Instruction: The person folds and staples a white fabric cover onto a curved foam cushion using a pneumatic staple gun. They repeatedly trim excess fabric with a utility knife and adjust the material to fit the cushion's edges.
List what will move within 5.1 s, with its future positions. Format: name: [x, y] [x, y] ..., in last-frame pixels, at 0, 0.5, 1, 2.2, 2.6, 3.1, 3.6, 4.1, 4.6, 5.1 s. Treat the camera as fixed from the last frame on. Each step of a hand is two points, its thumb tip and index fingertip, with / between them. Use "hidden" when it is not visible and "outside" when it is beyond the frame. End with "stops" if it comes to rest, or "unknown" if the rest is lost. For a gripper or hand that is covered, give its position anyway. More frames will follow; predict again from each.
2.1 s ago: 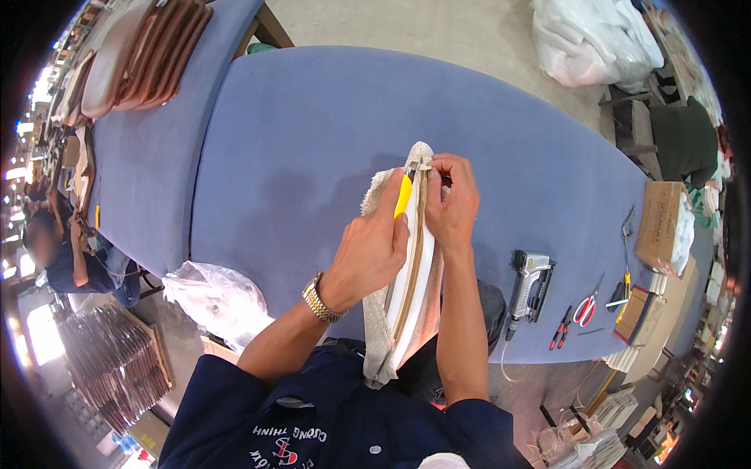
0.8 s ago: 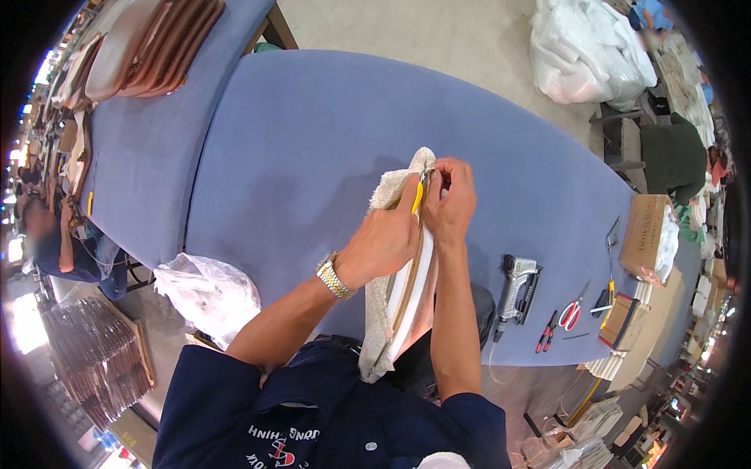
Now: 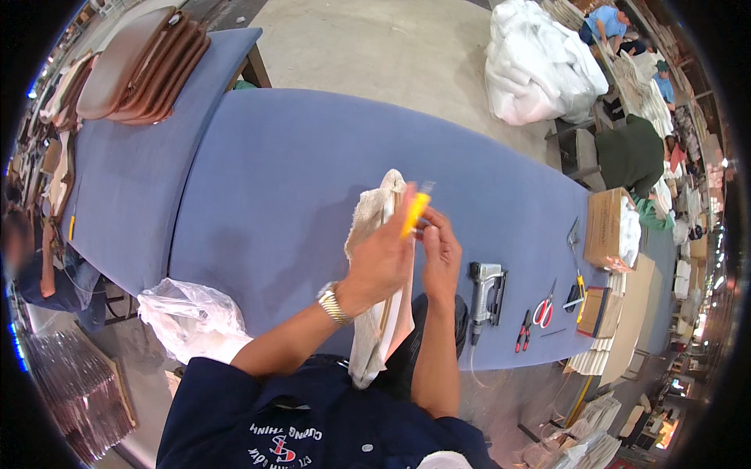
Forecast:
foam cushion with white fabric cover: [383, 279] [378, 277] [346, 268] [321, 312] [309, 315] [319, 325] [324, 321] [315, 317] [355, 325] [360, 325]
yellow utility knife: [415, 211] [503, 310] [512, 307] stops
left hand: [409, 233]/[405, 182] [406, 255]/[390, 201] [336, 268]/[334, 211] [331, 329]/[342, 310] [390, 308]/[376, 299] [379, 287]/[387, 269] [380, 297]/[372, 289] [390, 310]/[375, 302] [403, 299]/[392, 298] [400, 297]/[388, 299]
right hand: [424, 226]/[418, 216] [513, 302]/[506, 300] [466, 295]/[467, 288] [421, 267]/[378, 272] [412, 271]/[379, 278] [405, 279]/[379, 289] [411, 278]/[381, 286] [403, 264]/[378, 276] [439, 238]/[402, 237] [433, 262]/[401, 244]

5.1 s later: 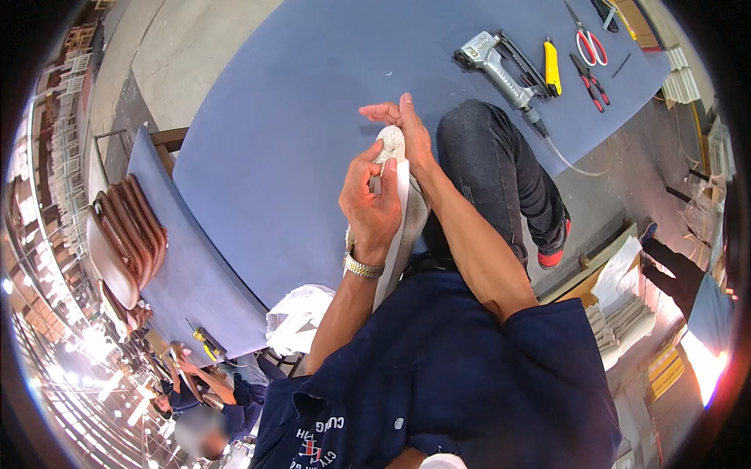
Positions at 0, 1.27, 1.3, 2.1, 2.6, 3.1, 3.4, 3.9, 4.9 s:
foam cushion with white fabric cover: [393, 217] [351, 228] [352, 228] [366, 211] [380, 216] [393, 208] [373, 220] [371, 219] [368, 194]
silver pneumatic staple gun: [501, 67] [501, 67] [501, 67] [501, 67] [501, 67] [491, 62] [494, 53] [480, 144] [468, 162]
left hand: [391, 162]/[382, 174] [321, 153]/[322, 168] [319, 155]/[320, 169] [339, 160]/[339, 176] [357, 156]/[359, 166] [378, 150]/[375, 162] [399, 147]/[394, 160] [407, 148]/[401, 162] [411, 157]/[407, 159]
right hand: [405, 94]/[363, 110] [349, 137]/[342, 120] [355, 135]/[346, 120] [361, 109]/[337, 123] [369, 144]/[364, 116] [480, 77]/[493, 53] [500, 69]/[505, 45] [482, 170]/[471, 139] [457, 191]/[454, 142]

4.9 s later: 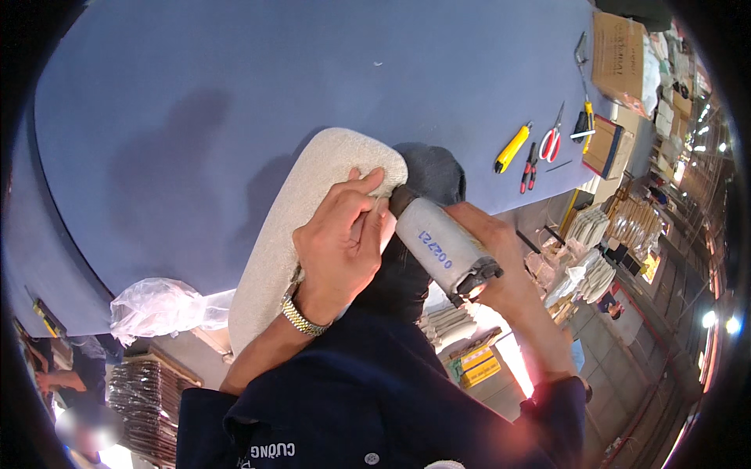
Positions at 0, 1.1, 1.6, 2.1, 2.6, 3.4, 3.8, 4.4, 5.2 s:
foam cushion with white fabric cover: [303, 229] [312, 237] [307, 243] [280, 234] [311, 258] [311, 260] [310, 261] [302, 261] [272, 239]
yellow utility knife: [513, 148] [513, 148] [513, 148] [515, 135] [544, 172] [345, 235] [344, 234] [325, 227] [507, 143]
silver pneumatic staple gun: [441, 244] [423, 245] [467, 213] [468, 131] stops
left hand: [378, 205]/[373, 206] [377, 201]/[373, 204] [298, 171]/[302, 175] [252, 152]/[257, 155] [332, 177]/[320, 178] [341, 169]/[333, 175] [341, 168]/[333, 172] [328, 163]/[321, 173] [248, 138]/[249, 151]
right hand: [429, 281]/[438, 218] [416, 279]/[428, 227] [447, 239]/[473, 199] [490, 129]/[509, 126] [551, 166]/[539, 157] [339, 245]/[354, 202] [337, 248]/[353, 213] [322, 252]/[332, 214] [500, 160]/[517, 152]

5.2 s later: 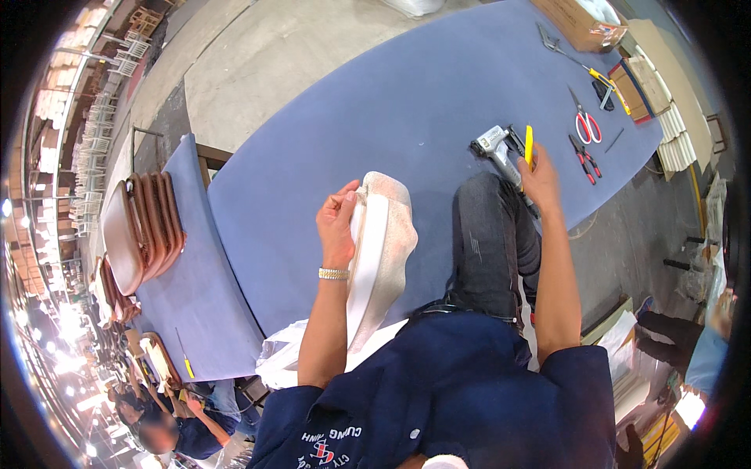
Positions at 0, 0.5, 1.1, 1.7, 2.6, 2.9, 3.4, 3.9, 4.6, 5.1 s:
foam cushion with white fabric cover: [378, 252] [374, 269] [342, 248] [355, 250] [387, 249] [406, 262] [395, 278] [395, 273] [386, 261] [396, 252]
yellow utility knife: [528, 145] [512, 139] stops
left hand: [352, 193]/[354, 200] [353, 203]/[360, 202] [343, 171]/[319, 172] [347, 177]/[333, 185] [273, 297]/[284, 281] [339, 328]/[346, 321] [359, 345]/[374, 343] [348, 342]/[363, 338] [331, 339]/[360, 358] [432, 222]/[409, 192]
right hand: [523, 157]/[535, 145] [375, 203]/[373, 206] [554, 349]/[553, 350] [603, 241]/[606, 240] [500, 181]/[458, 174] [460, 195]/[433, 183] [406, 206]/[412, 186] [425, 254]/[430, 219] [437, 213]/[428, 201] [440, 188]/[447, 172]

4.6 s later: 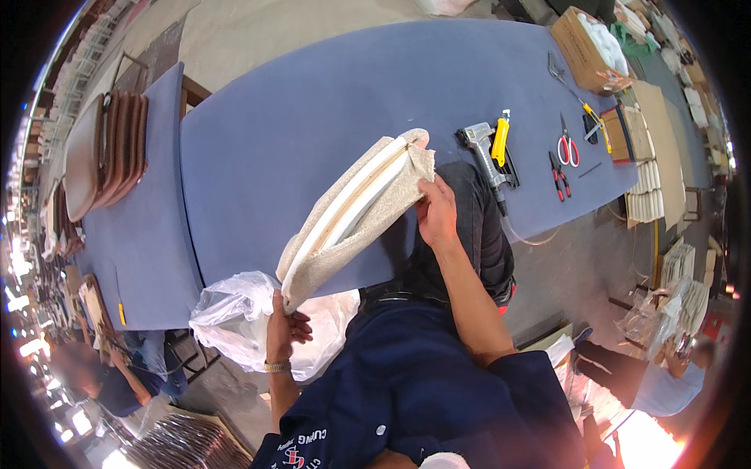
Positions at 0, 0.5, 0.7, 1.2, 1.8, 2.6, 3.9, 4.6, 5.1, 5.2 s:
foam cushion with white fabric cover: [354, 218] [364, 213] [373, 225] [400, 233] [403, 234] [401, 231] [396, 220] [410, 214] stops
left hand: [277, 292]/[304, 320] [410, 190]/[394, 156] [416, 186]/[415, 152] [425, 200]/[413, 162] [423, 213]/[428, 165] [423, 215]/[429, 170] [408, 183]/[406, 180] [407, 196]/[412, 191] [408, 209]/[421, 191] [410, 192]/[414, 171]
right hand: [419, 180]/[412, 168] [425, 159]/[434, 149] [445, 155]/[439, 162] [454, 161]/[437, 161] [448, 189]/[450, 187] [441, 189]/[445, 187] [428, 195]/[428, 201] [499, 148]/[505, 148] [504, 135]/[514, 136] [492, 137]/[500, 131]

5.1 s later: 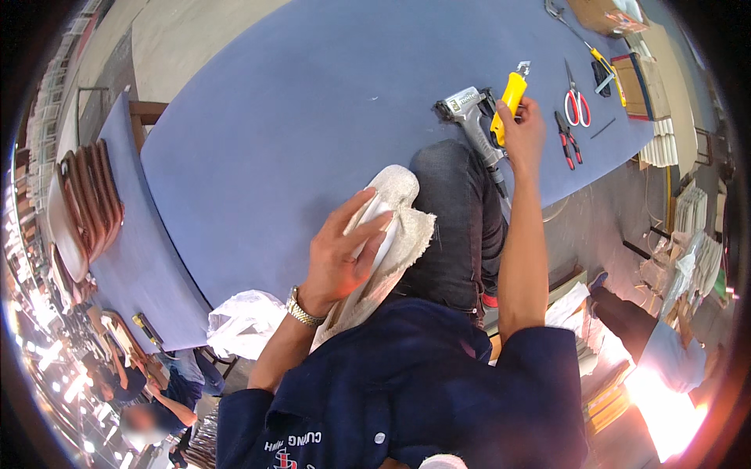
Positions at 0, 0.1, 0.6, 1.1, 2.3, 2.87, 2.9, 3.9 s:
foam cushion with white fabric cover: [375, 249] [375, 254] [359, 264] [366, 262] [356, 259] [361, 261] [361, 263] [368, 258]
yellow utility knife: [509, 103] [492, 118] [316, 208] [365, 221] [378, 215] [373, 241] [372, 240] [388, 231]
left hand: [379, 235]/[389, 216] [375, 224]/[375, 198] [317, 204]/[325, 191] [365, 239]/[359, 212] [372, 237]/[363, 212] [367, 261]/[359, 231] [366, 261]/[359, 231] [381, 252]/[375, 224]
right hand: [497, 103]/[510, 101] [479, 123]/[490, 109] [395, 230]/[408, 204] [408, 210]/[412, 207] [403, 202]/[407, 200] [408, 213]/[411, 211] [409, 214]/[412, 212] [417, 211]/[422, 209]

